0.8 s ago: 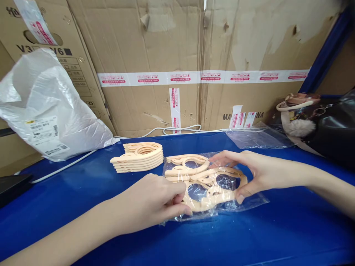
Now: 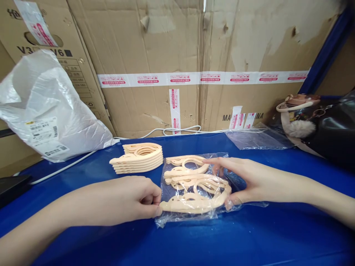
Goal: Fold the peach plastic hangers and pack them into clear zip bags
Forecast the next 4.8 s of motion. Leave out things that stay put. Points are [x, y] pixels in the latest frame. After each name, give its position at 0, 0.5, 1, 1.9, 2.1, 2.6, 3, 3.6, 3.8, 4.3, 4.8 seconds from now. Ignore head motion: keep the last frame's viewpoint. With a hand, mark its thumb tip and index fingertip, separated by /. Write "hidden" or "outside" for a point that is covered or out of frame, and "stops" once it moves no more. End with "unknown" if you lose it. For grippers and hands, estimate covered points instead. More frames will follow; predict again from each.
peach folding hanger: [138, 152] [138, 152] [138, 152] [140, 152] [144, 145] [196, 169] [195, 170] [207, 182] [224, 158] [251, 162] [222, 167]
left hand: [160, 210]/[146, 219] [167, 210]/[155, 216] [165, 212]/[155, 217] [133, 158]/[140, 137] [139, 154]/[142, 133] [188, 189]/[189, 150] [188, 191]/[187, 148] [206, 212]/[200, 154] [194, 195]/[190, 147] [167, 171]/[170, 176] [173, 176]/[169, 180]
right hand: [229, 207]/[203, 166] [225, 202]/[201, 166] [224, 202]/[202, 168] [222, 170]/[212, 154] [221, 158]/[215, 148] [223, 166]/[211, 142] [220, 167]/[208, 145] [219, 206]/[201, 156] [232, 178]/[219, 132] [265, 170]/[237, 142] [241, 182]/[214, 148]

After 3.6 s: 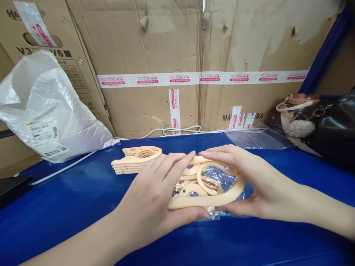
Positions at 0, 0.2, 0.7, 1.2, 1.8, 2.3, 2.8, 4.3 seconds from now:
peach folding hanger: [193, 192] [193, 192] [193, 192] [193, 192] [193, 192] [193, 192] [193, 192] [212, 197]
peach folding hanger: [206, 183] [224, 158] [251, 161] [222, 167] [202, 169] [194, 172] [189, 174] [186, 165]
clear zip bag with hangers: [214, 189] [214, 189] [205, 190] [206, 190] [206, 190] [205, 190] [204, 190] [216, 186]
left hand: [206, 213]/[199, 154] [194, 195]/[190, 147] [167, 171]/[169, 176] [172, 176]/[169, 180] [166, 175]/[156, 190] [162, 182]/[158, 186] [161, 180]/[160, 183] [220, 223]/[223, 182]
right hand: [219, 206]/[201, 156] [232, 178]/[219, 132] [265, 170]/[236, 142] [240, 182]/[213, 148] [230, 179]/[211, 149] [220, 174]/[208, 150] [213, 173]/[204, 153] [221, 157]/[214, 146]

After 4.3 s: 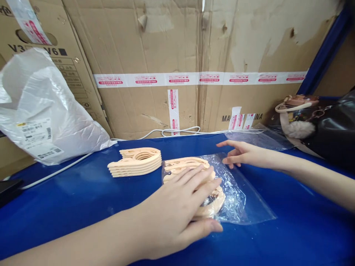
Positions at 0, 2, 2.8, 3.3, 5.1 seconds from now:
clear zip bag with hangers: [216, 190] [183, 145] [181, 142] stops
clear zip bag: [260, 140] [260, 140] [260, 140] [260, 140] [248, 162]
left hand: [221, 231]/[224, 186] [209, 170]/[197, 152] [207, 166]/[196, 147] [206, 169]/[195, 151] [210, 186]/[203, 163]
right hand: [221, 160]/[214, 147] [180, 141]/[178, 137] [184, 133]/[184, 128] [186, 140]/[185, 135] [238, 180]/[231, 173]

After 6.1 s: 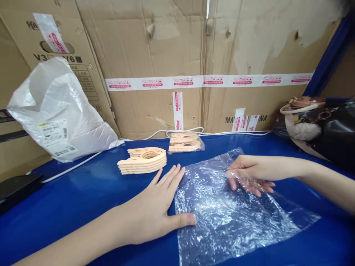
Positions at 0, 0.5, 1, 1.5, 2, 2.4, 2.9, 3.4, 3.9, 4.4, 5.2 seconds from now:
clear zip bag: [230, 207] [232, 210] [226, 203] [208, 192] [208, 193] [209, 194] [209, 194] [209, 194] [211, 193] [210, 192] [215, 194]
peach folding hanger: [143, 155] [143, 155] [143, 155] [143, 155] [146, 154] [146, 151] [199, 160] [198, 161] [238, 145] [239, 168] [226, 178]
left hand: [192, 218]/[183, 169] [192, 222]/[186, 167] [197, 254]/[197, 170] [157, 164]/[159, 134] [146, 165]/[149, 143] [148, 162]/[151, 138] [205, 184]/[204, 138] [196, 184]/[191, 145] [197, 206]/[185, 151] [176, 227]/[184, 182] [183, 231]/[190, 183]
right hand: [226, 176]/[234, 192] [222, 217]/[195, 180] [225, 208]/[198, 174] [254, 212]/[215, 172] [250, 207]/[215, 170] [230, 153]/[227, 154] [218, 156]/[211, 144] [219, 165]/[211, 146] [241, 160]/[230, 132] [250, 179]/[228, 154] [248, 188]/[240, 171]

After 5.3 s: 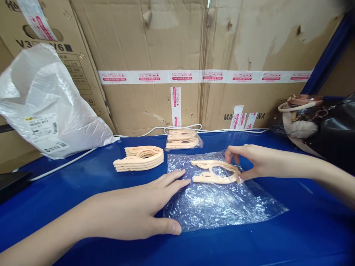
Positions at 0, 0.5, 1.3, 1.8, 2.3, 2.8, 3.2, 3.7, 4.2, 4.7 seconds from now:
peach folding hanger: [216, 172] [197, 168] [192, 167] stops
left hand: [180, 229]/[188, 179] [178, 224]/[198, 191] [180, 228]/[202, 195] [181, 230]/[199, 194] [181, 209]/[201, 189] [183, 210]/[192, 172] [180, 216]/[188, 172] [177, 215]/[191, 177] [174, 213]/[191, 179] [142, 160]/[147, 136]
right hand: [234, 182]/[230, 168] [216, 172]/[219, 160] [213, 169]/[206, 150] [213, 169]/[207, 150] [216, 158]/[211, 146] [211, 171]/[204, 150] [212, 169]/[209, 155] [216, 159]/[211, 150] [219, 154]/[219, 157] [226, 148]/[221, 146]

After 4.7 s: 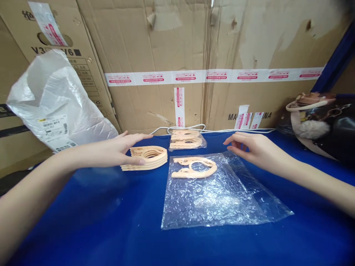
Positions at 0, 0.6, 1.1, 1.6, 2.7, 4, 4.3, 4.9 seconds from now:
peach folding hanger: [146, 154] [150, 151] [199, 167] [219, 170] [212, 172] hidden [206, 195] [200, 194]
left hand: [146, 160]/[151, 136] [145, 157]/[152, 133] [193, 189]/[201, 145] [227, 255]/[217, 161] [201, 192]/[201, 153] [188, 222]/[185, 167] [189, 218]/[188, 167] [189, 217]/[193, 173]
right hand: [230, 148]/[225, 147] [229, 152]/[221, 149] [223, 165]/[218, 154] [222, 156]/[214, 146] [221, 197]/[207, 151] unknown

